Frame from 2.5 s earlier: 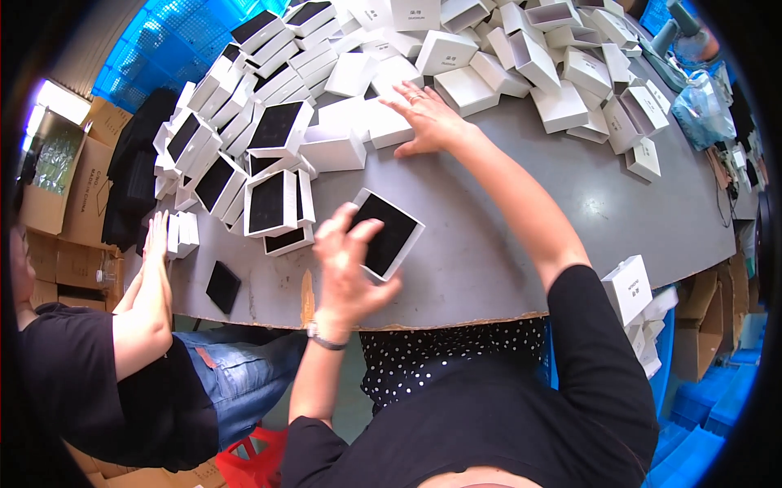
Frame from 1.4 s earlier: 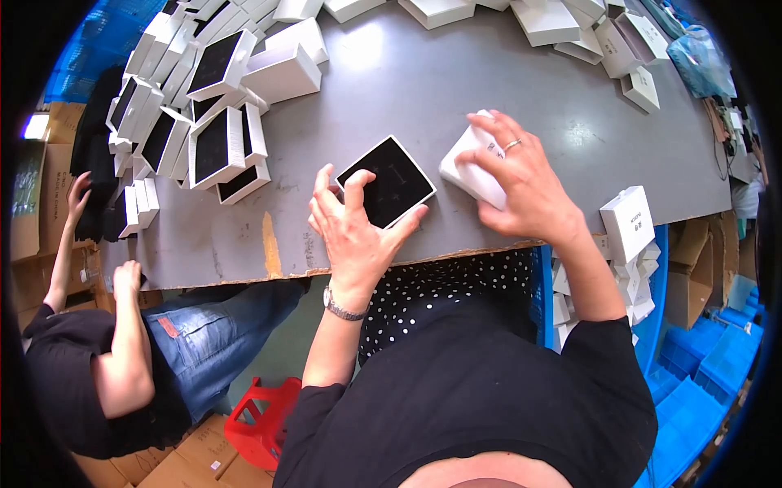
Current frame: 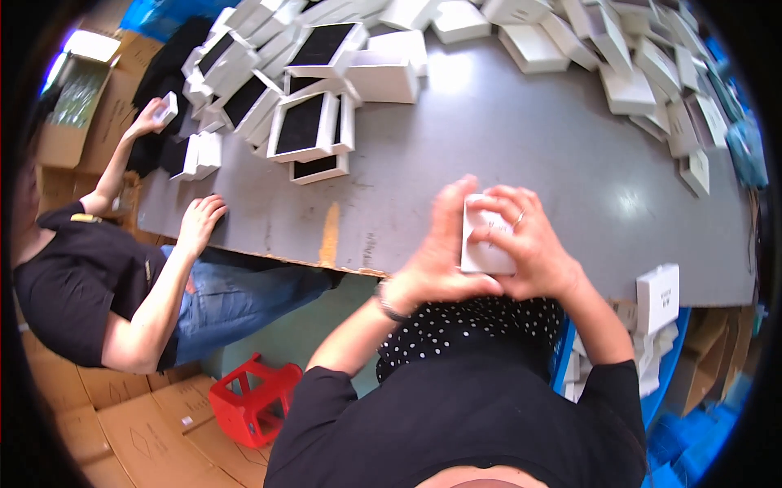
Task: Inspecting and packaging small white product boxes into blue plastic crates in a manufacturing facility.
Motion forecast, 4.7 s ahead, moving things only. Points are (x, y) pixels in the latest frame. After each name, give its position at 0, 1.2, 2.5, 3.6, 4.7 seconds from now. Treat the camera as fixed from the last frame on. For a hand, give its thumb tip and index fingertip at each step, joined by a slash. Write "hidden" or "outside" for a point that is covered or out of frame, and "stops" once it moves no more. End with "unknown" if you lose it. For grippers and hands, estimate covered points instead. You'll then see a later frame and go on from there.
white box sleeve: (490, 233) (645, 266) (645, 266) (645, 266) hidden
white box tray with black insert: (302, 124) (411, 220) (442, 231) hidden hidden
white box sleeve: (382, 77) (486, 159) (484, 227) (509, 192) hidden
white box tray with black insert: (325, 49) (325, 49) (325, 49) hidden (423, 161)
left hand: (496, 285)/(470, 188) (433, 253)/(387, 207) (463, 263)/(421, 181) (530, 232)/(529, 156) (417, 203)/(418, 142)
right hand: (495, 270)/(479, 240) (504, 182)/(497, 147) (494, 259)/(482, 219) (490, 230)/(505, 191) (400, 97)/(385, 56)

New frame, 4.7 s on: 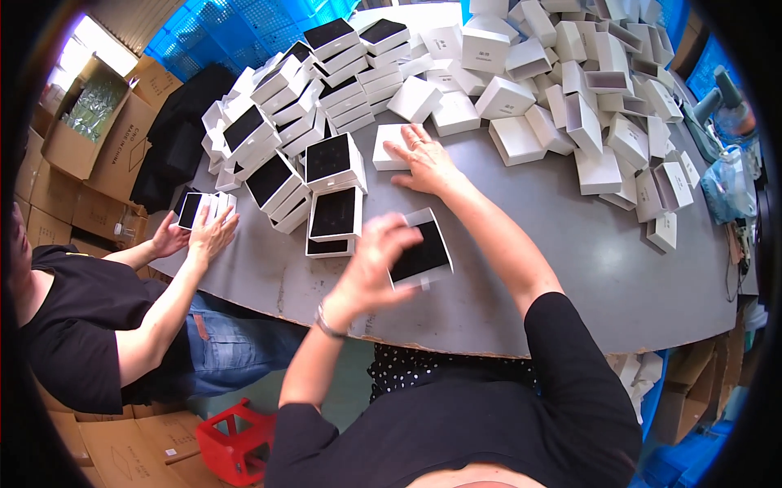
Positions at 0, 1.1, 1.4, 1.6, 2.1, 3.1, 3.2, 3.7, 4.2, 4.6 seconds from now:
white box tray with black insert: (417, 249) (417, 266) (432, 278) (436, 287) (440, 292) hidden hidden hidden hidden hidden
white box sleeve: (395, 146) (500, 264) (485, 274) (479, 283) (472, 291) (627, 323) stops
white box tray with black insert: (335, 213) (335, 213) (335, 213) (335, 213) (335, 213) (427, 291) (432, 287) (438, 280) (441, 289) (444, 292)
white box sleeve: (516, 140) (516, 140) (516, 140) (516, 140) (516, 140) (478, 239) (494, 241) (497, 273) (487, 289) (487, 291)
left hand: (410, 281)/(413, 233) (424, 295)/(414, 259) (428, 306)/(427, 270) (432, 315)/(433, 279) (447, 323)/(433, 252) (439, 335)/(401, 276) (428, 325)/(403, 270) (431, 309)/(418, 246) (438, 315)/(428, 258) (445, 321)/(435, 262)
right hand: (399, 182)/(388, 142) (501, 300)/(493, 261) (487, 305)/(473, 268) (489, 308)/(467, 275) (479, 317)/(460, 285) (479, 262)/(482, 215) (490, 275)/(495, 228) (500, 301)/(496, 248) (499, 315)/(469, 273) (497, 316)/(468, 272)

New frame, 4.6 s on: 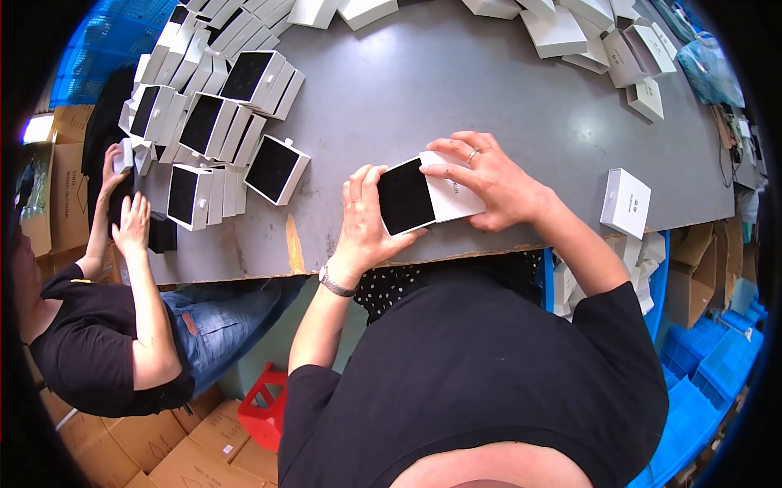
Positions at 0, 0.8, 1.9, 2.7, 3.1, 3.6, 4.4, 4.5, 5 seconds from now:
white box sleeve: (452, 184) (534, 156) hidden hidden hidden hidden hidden hidden hidden
white box tray with black insert: (276, 170) (271, 173) (405, 210) (427, 208) hidden hidden hidden hidden hidden
white box sleeve: (553, 32) (553, 32) (533, 150) (469, 201) (456, 202) (629, 216) stops
white box tray with black insert: (252, 77) (252, 77) (252, 77) (252, 77) (252, 77) (264, 79) (418, 158) (424, 174) (423, 183)
white box sleeve: hidden hidden (529, 73) (529, 73) (529, 73) (518, 76) (482, 158) (484, 163) (476, 174)
left hand: (417, 228)/(384, 167) (341, 158)/(311, 121) (408, 246)/(389, 167) (429, 240)/(426, 168) (481, 231)/(430, 135) (283, 77)/(270, 54) (418, 198)/(402, 131) (417, 207)/(408, 141) (416, 221)/(413, 148)
right hand: (473, 210)/(424, 168) (522, 200)/(522, 141) (520, 180)/(532, 124) (483, 230)/(454, 179) (468, 235)/(443, 183) (514, 118)/(526, 68) (491, 190)/(477, 140) (491, 192)/(475, 142) (487, 205)/(465, 155)

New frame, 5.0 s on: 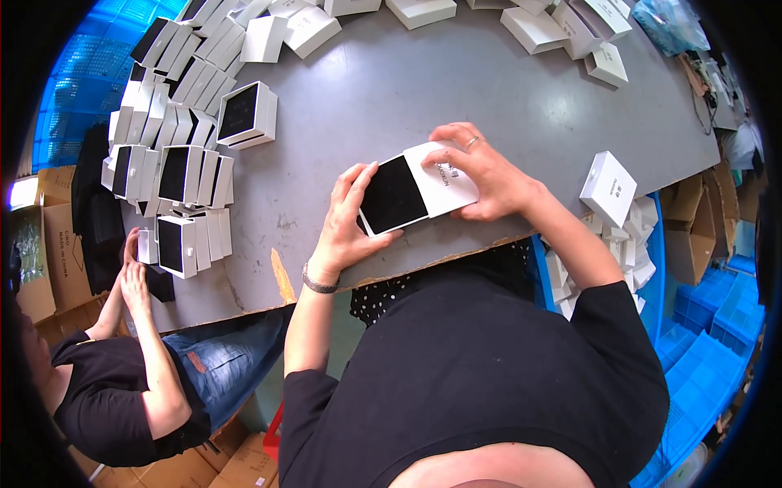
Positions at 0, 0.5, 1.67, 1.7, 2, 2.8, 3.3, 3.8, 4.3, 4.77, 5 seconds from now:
white box sleeve: (441, 177) (425, 180) hidden hidden hidden hidden hidden hidden hidden hidden hidden
white box tray with black insert: (242, 113) (242, 113) (403, 211) (412, 219) (413, 190) (414, 194) (419, 196) (421, 197) hidden hidden hidden
white box sleeve: hidden hidden (465, 82) (467, 87) (473, 140) (467, 177) (468, 176) (464, 176) (438, 204) (588, 187) hidden
white box tray with black insert: (265, 122) (265, 122) (265, 122) (265, 122) (265, 122) (265, 122) (265, 122) (265, 122) (265, 122) (298, 173) (339, 157)
left hand: (394, 233)/(376, 163) (415, 187)/(362, 127) (400, 235)/(369, 189) (413, 245)/(390, 194) (424, 247)/(386, 187) (417, 224)/(384, 168) (422, 231)/(392, 171) (427, 226)/(396, 169) (416, 201)/(369, 144) (326, 195)/(289, 162) (383, 200)/(330, 167)
right hand: (461, 205)/(427, 161) (438, 213)/(402, 167) (482, 111)/(478, 73) (487, 117)/(484, 80) (501, 171)/(491, 137) (477, 204)/(464, 161) (481, 204)/(466, 163) (479, 202)/(455, 163) (456, 223)/(433, 182) (570, 198)/(582, 150) (484, 98)/(486, 51)

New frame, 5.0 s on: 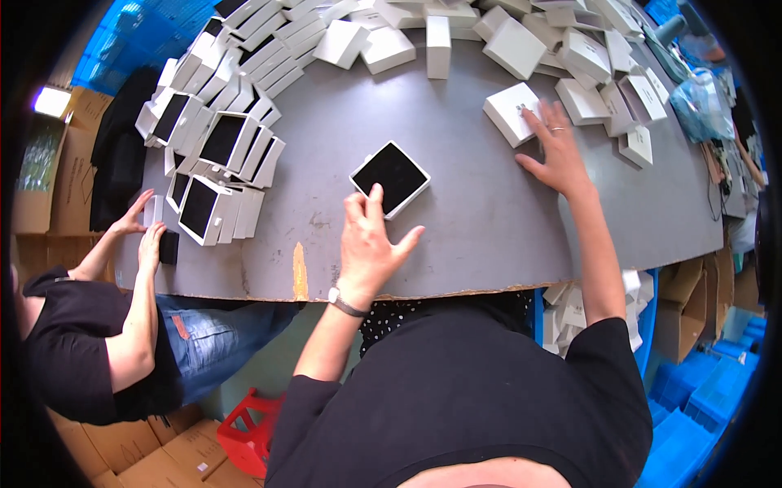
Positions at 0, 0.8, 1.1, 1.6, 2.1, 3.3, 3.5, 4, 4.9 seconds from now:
white box tray with black insert: (390, 179) (400, 225) (406, 230) hidden hidden hidden hidden hidden hidden
white box sleeve: (513, 113) (462, 185) (447, 222) (424, 230) (597, 231) stops
white box tray with black insert: (202, 209) (202, 209) (202, 209) (202, 209) (204, 208) (370, 232) (380, 225) (380, 217) (379, 226)
white box sleeve: (514, 49) (514, 49) (514, 49) (514, 49) (514, 49) (468, 158) (451, 169) (449, 171) (436, 208)
left hand: (413, 229)/(373, 186) (408, 248)/(395, 197) (412, 256)/(400, 205) (444, 250)/(387, 178) (233, 196)/(203, 194) (409, 250)/(355, 210) (421, 253)/(353, 203) (397, 257)/(342, 208) (412, 257)/(372, 200)
right hand: (522, 158)/(533, 116) (475, 215)/(462, 168) (449, 250)/(437, 206) (434, 253)/(411, 210) (525, 115)/(538, 78) (486, 160)/(496, 131) (458, 195)/(448, 145) (458, 210)/(457, 140) (447, 235)/(430, 178)

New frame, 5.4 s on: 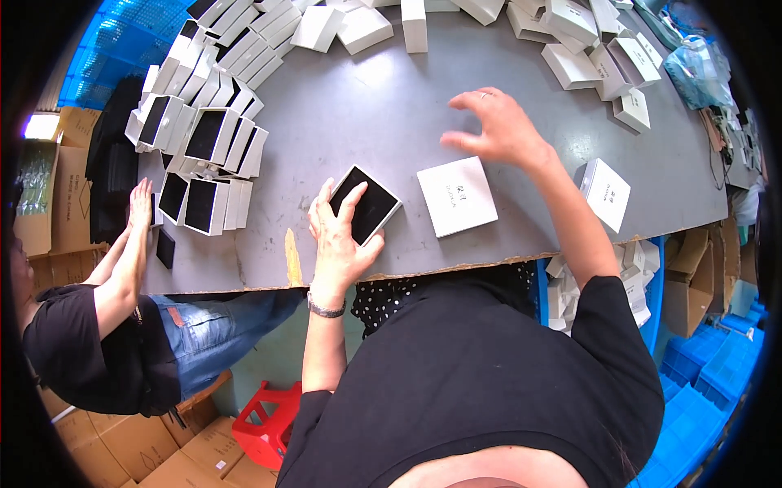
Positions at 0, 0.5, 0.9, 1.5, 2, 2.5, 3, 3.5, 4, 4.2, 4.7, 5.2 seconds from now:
white box tray with black insert: (364, 205) (405, 214) hidden hidden hidden hidden hidden hidden hidden hidden hidden hidden
white box sleeve: (457, 196) (447, 193) (413, 214) (587, 186) (615, 221) stops
white box tray with black insert: (204, 205) (204, 205) (204, 205) (211, 194) (248, 205) (327, 219) (328, 185) (303, 188) stops
white box tray with black insert: (209, 135) (209, 135) (209, 135) (209, 135) (209, 135) (274, 107) (396, 143) (375, 179) (379, 216) (376, 198) (388, 213) hidden
white box sleeve: (414, 24) (414, 24) (414, 24) (414, 24) (414, 24) (414, 24) (414, 24) (414, 19) (445, 129) (435, 143) (423, 178) (400, 201)
left hand: (374, 236)/(362, 186) (402, 244)/(388, 184) (434, 235)/(372, 160) (240, 191)/(196, 182) (285, 212)/(234, 198) (356, 229)/(311, 205) (365, 217)/(309, 189) (385, 210)/(347, 174) (397, 244)/(369, 207) (394, 229)/(360, 191) (398, 243)/(364, 193) (420, 231)/(362, 164)
right hand: (449, 148)/(452, 118) (459, 222)/(426, 159) (425, 236)/(390, 181) (575, 203)/(599, 161) (272, 155)/(263, 97) (325, 125)/(310, 92) (424, 163)/(404, 121) (404, 56)/(394, 14) (459, 136)/(455, 98) (445, 193)/(433, 121) (442, 206)/(402, 153) (409, 230)/(382, 179)

